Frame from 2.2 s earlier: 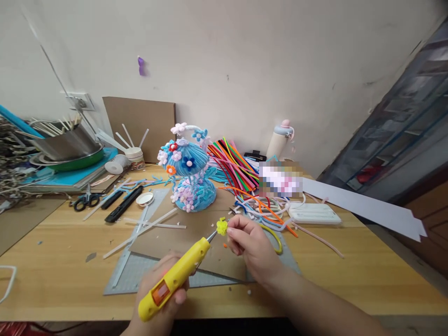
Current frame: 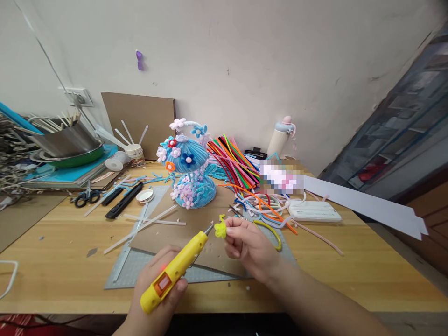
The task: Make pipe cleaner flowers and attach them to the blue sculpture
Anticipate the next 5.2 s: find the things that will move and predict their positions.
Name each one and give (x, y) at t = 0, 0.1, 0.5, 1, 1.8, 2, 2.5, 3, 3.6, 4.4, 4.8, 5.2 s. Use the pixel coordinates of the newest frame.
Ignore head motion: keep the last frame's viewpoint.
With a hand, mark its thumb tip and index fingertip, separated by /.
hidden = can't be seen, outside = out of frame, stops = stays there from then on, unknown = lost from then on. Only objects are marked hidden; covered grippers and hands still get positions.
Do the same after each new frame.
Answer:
yellow pipe cleaner flower: (221, 230) (223, 222) (217, 230) (209, 229) (178, 182) (181, 180) (177, 148) (170, 127) (168, 133) stops
yellow hot glue gun: (177, 269) (178, 272) (147, 242) (102, 243) (90, 256) stops
left hand: (187, 276)/(191, 270) (188, 283)/(192, 277) (161, 248)/(160, 245) (117, 239)/(107, 237) (184, 193)/(178, 204) (187, 192)/(182, 202) (170, 179)/(164, 173) (168, 162)/(169, 163) (172, 162)/(169, 160) stops
right hand: (227, 230)/(228, 232) (229, 224)/(231, 228) (223, 231)/(225, 233) (221, 233)/(221, 234) (205, 198)/(203, 197) (196, 192)/(198, 195) (195, 162)/(199, 168) (188, 141)/(192, 145) (186, 145)/(191, 150) (184, 145)/(187, 148) stops

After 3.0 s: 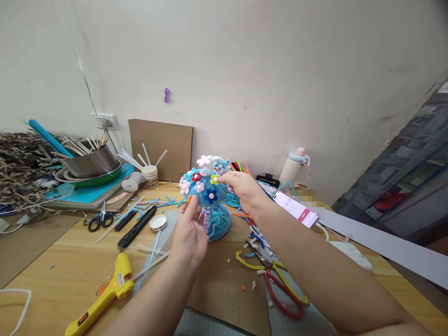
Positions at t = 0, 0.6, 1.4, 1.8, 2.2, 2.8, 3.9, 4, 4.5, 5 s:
left hand: (195, 197)/(195, 198) (198, 197)/(195, 194) (196, 196)/(196, 193) (195, 196)/(195, 193) (195, 197)/(196, 192) (197, 197)/(195, 194) (204, 197)/(196, 188) (204, 197)/(196, 188) (202, 206)/(191, 199) (193, 229)/(186, 223)
right hand: (218, 179)/(220, 182) (215, 183)/(219, 187) (212, 181)/(214, 184) (211, 182)/(213, 184) (212, 182)/(214, 185) (212, 181)/(217, 184) (208, 181)/(216, 181) (207, 181)/(216, 181) (233, 183)/(232, 188) (241, 189)/(223, 198)

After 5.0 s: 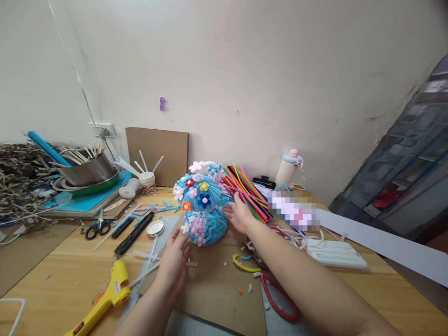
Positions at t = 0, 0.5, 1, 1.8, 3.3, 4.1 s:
left hand: (189, 233)/(182, 228) (190, 234)/(182, 225) (189, 228)/(184, 218) (197, 235)/(189, 231) (198, 236)/(194, 234) (195, 238)/(191, 232)
right hand: (236, 192)/(219, 201) (236, 201)/(222, 211) (238, 214)/(223, 216) (265, 191)/(262, 191) (254, 188)/(250, 184) (242, 201)/(238, 185)

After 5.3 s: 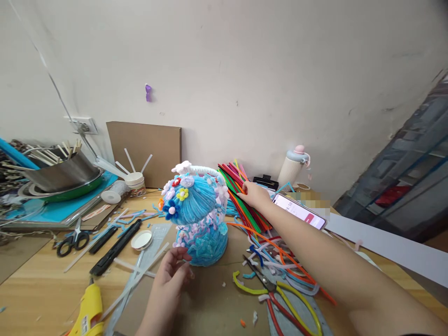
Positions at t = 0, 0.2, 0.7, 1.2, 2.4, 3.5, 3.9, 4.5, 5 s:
green pipe cleaner: hidden hidden (246, 187) (298, 128) outside (284, 285) (288, 303) (286, 299) (273, 314)
translucent glue sticks: (138, 274) (138, 274) (138, 274) (138, 274) (138, 274) (138, 274) (153, 277) (178, 297) (221, 275)
left hand: (191, 260)/(187, 250) (191, 261)/(187, 252) (193, 262)/(189, 252) (193, 263)/(190, 254) outside (196, 327)/outside (159, 280)/(157, 279) (179, 277)/(189, 277) (226, 295)/(224, 292)
right hand: (239, 195)/(244, 194) (242, 197)/(243, 197) (245, 184)/(245, 184) (273, 156)/(275, 148) outside (267, 284)/(259, 282) (259, 289)/(257, 295) (258, 287)/(256, 294) (259, 310)/(249, 312)

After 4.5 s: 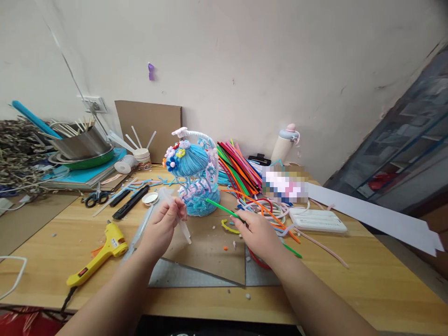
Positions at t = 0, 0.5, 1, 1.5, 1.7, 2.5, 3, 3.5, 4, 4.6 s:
green pipe cleaner: (253, 225) (241, 229) (243, 234) (244, 236) (245, 243) (214, 239) (209, 248) (209, 288) (196, 257) (199, 248)
translucent glue sticks: (176, 216) (207, 209) (218, 223) (216, 223) (219, 227) (210, 231) (206, 251) (217, 290) (203, 251) (207, 240)
left hand: (176, 202)/(183, 205) (209, 218)/(209, 221) (219, 226)/(221, 236) (218, 225)/(216, 241) (219, 229)/(216, 244) (207, 232)/(200, 251) (210, 249)/(198, 264) (206, 286)/(188, 302) (192, 254)/(183, 277) (197, 246)/(186, 266)
right hand: (234, 218)/(233, 225) (230, 224)/(225, 228) (227, 228)/(228, 238) (227, 229)/(225, 235) (223, 233)/(223, 237) (219, 244)/(214, 250) (218, 249)/(217, 255) (216, 282)/(217, 283) (206, 265)/(209, 269) (209, 252)/(211, 261)

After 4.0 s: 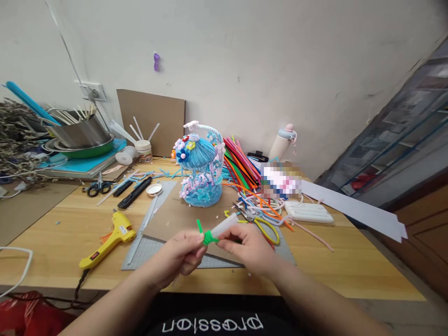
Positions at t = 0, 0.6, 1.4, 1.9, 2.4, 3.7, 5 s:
green pipe cleaner: (209, 238) (211, 231) (215, 248) (221, 249) (216, 229) (214, 235) (212, 237)
translucent glue sticks: (214, 233) (216, 225) (218, 245) (226, 248) (220, 224) (220, 231) (218, 231)
left hand: (206, 235)/(197, 255) (209, 229)/(199, 247) (215, 251)/(200, 270) (215, 245)/(204, 271) (209, 236)/(203, 245) (205, 242)/(204, 249) (203, 238)/(199, 258)
right hand: (218, 245)/(220, 249) (221, 234)/(222, 242) (218, 239)/(215, 241) (233, 239)/(215, 230) (241, 213)/(244, 226) (236, 241)/(223, 250) (236, 226)/(240, 235)

